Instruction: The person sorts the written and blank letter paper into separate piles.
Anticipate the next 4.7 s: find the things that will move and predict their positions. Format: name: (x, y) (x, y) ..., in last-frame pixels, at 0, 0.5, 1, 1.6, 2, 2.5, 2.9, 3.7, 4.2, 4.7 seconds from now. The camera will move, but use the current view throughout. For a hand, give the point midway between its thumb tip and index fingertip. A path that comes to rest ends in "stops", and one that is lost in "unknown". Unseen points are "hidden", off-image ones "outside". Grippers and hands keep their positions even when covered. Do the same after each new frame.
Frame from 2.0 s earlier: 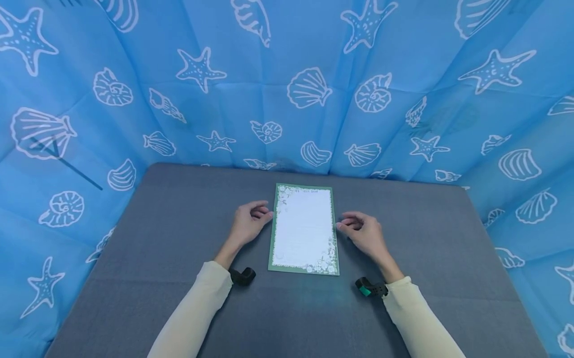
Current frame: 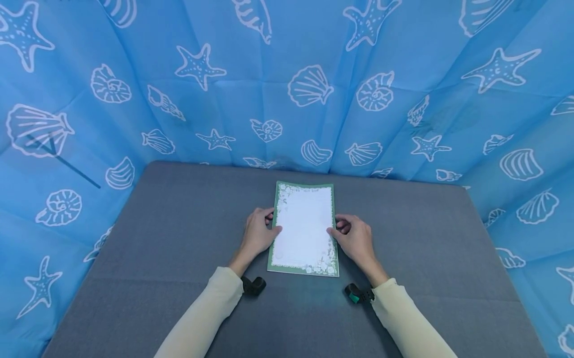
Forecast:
green-bordered letter paper: (304, 228) (304, 228) (303, 224) (298, 219) (267, 209) (235, 215) (230, 219) stops
left hand: (284, 217) (283, 217) (281, 215) (272, 208) (243, 195) (214, 199) (210, 205) (212, 204) (251, 209) (276, 218)
right hand: (338, 224) (338, 224) (340, 223) (334, 216) (304, 207) (270, 213) (264, 218) (267, 216) (290, 214) (329, 218)

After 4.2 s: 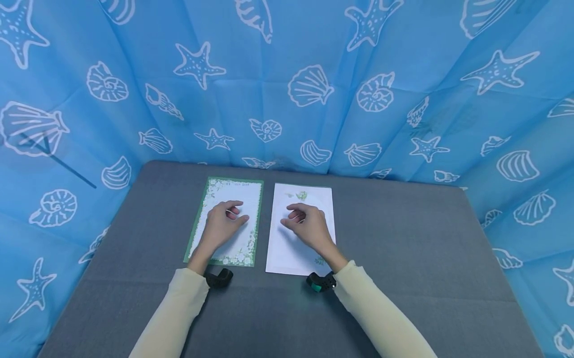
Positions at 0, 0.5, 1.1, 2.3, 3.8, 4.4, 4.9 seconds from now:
white letter paper with leaf motifs: (301, 229) (301, 229) (302, 229) (306, 227) (374, 225) (380, 230) (379, 232)
left hand: (250, 210) (276, 219) (280, 223) (285, 216) (349, 218) (356, 221) (355, 223)
right hand: (290, 215) (329, 218) (338, 227) (339, 222) (411, 220) (415, 227) (414, 231)

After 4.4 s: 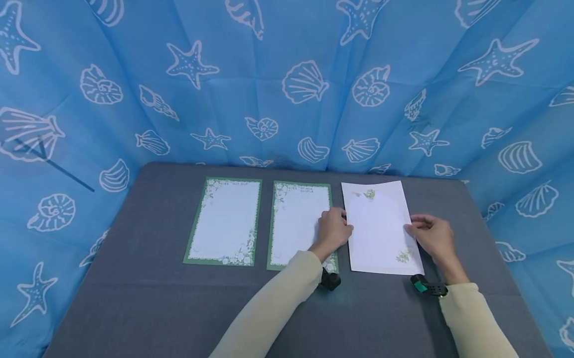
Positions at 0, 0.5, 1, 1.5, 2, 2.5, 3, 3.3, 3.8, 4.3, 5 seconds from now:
green-bordered letter paper: (302, 226) (302, 226) (302, 226) (302, 226) (302, 226) (302, 226) (302, 226) (302, 226) (304, 226) (304, 226) (291, 214)
left hand: (355, 218) (355, 219) (356, 217) (337, 211) (309, 209) (294, 211) (283, 214) (283, 215) (283, 213) (283, 212) (268, 204)
right hand: (415, 223) (414, 226) (410, 223) (379, 219) (345, 218) (332, 218) (337, 218) (336, 220) (337, 218) (337, 217) (329, 210)

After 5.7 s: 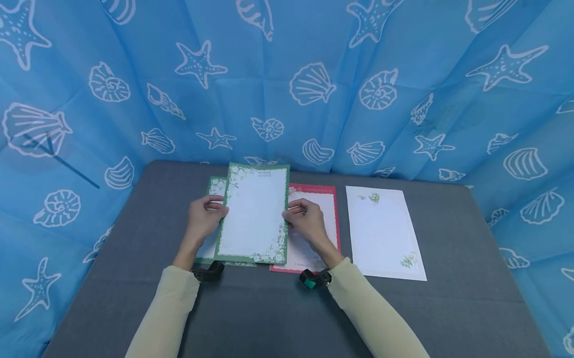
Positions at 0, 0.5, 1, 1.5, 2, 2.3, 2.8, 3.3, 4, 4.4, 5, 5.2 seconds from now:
green-bordered letter paper: (255, 213) (237, 220) (231, 220) stops
left hand: (231, 204) (216, 208) (209, 210) (207, 212) (207, 210) (220, 205) (257, 209) (285, 213) stops
right hand: (290, 210) (273, 217) (268, 217) (266, 218) (265, 215) (269, 213) (295, 211) (323, 215) (339, 222) stops

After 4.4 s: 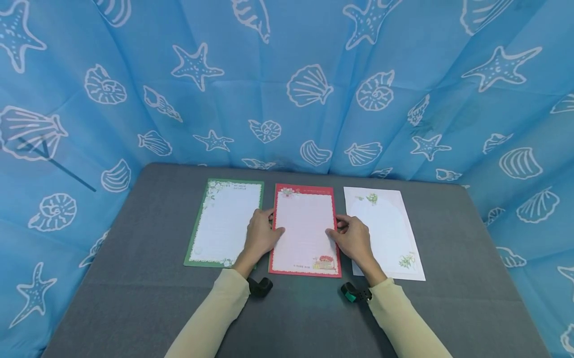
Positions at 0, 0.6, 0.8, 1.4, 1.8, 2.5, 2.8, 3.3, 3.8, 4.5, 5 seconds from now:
red-bordered letter paper: (305, 229) (305, 230) (305, 230) (304, 227) (306, 223) (314, 219) (331, 219) (362, 224) (380, 230) stops
left hand: (285, 218) (284, 216) (283, 216) (282, 217) (282, 217) (290, 209) (306, 207) (338, 213) (356, 218) (356, 232) (358, 223)
right hand: (338, 224) (339, 221) (338, 221) (338, 222) (339, 221) (349, 217) (367, 216) (396, 220) (415, 223) (417, 228) (417, 228)

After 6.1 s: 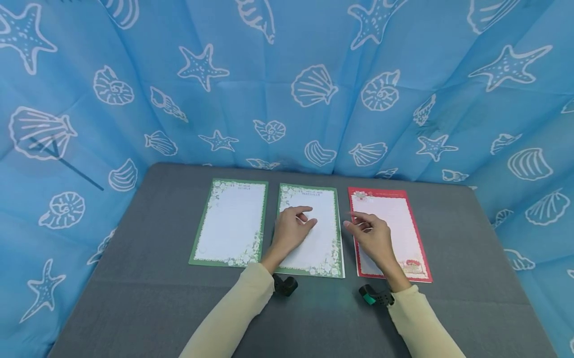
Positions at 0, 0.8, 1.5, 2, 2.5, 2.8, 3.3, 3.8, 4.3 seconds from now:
green-bordered letter paper: (309, 230) (309, 230) (308, 229) (310, 230) (312, 230) (312, 230) (310, 224) (296, 216) (267, 213)
left hand: (320, 213) (293, 213) (288, 215) (288, 213) (290, 215) (291, 215) (287, 212) (272, 209) (244, 206)
right hand: (353, 219) (337, 220) (341, 222) (342, 220) (345, 221) (346, 219) (345, 219) (331, 216) (302, 213)

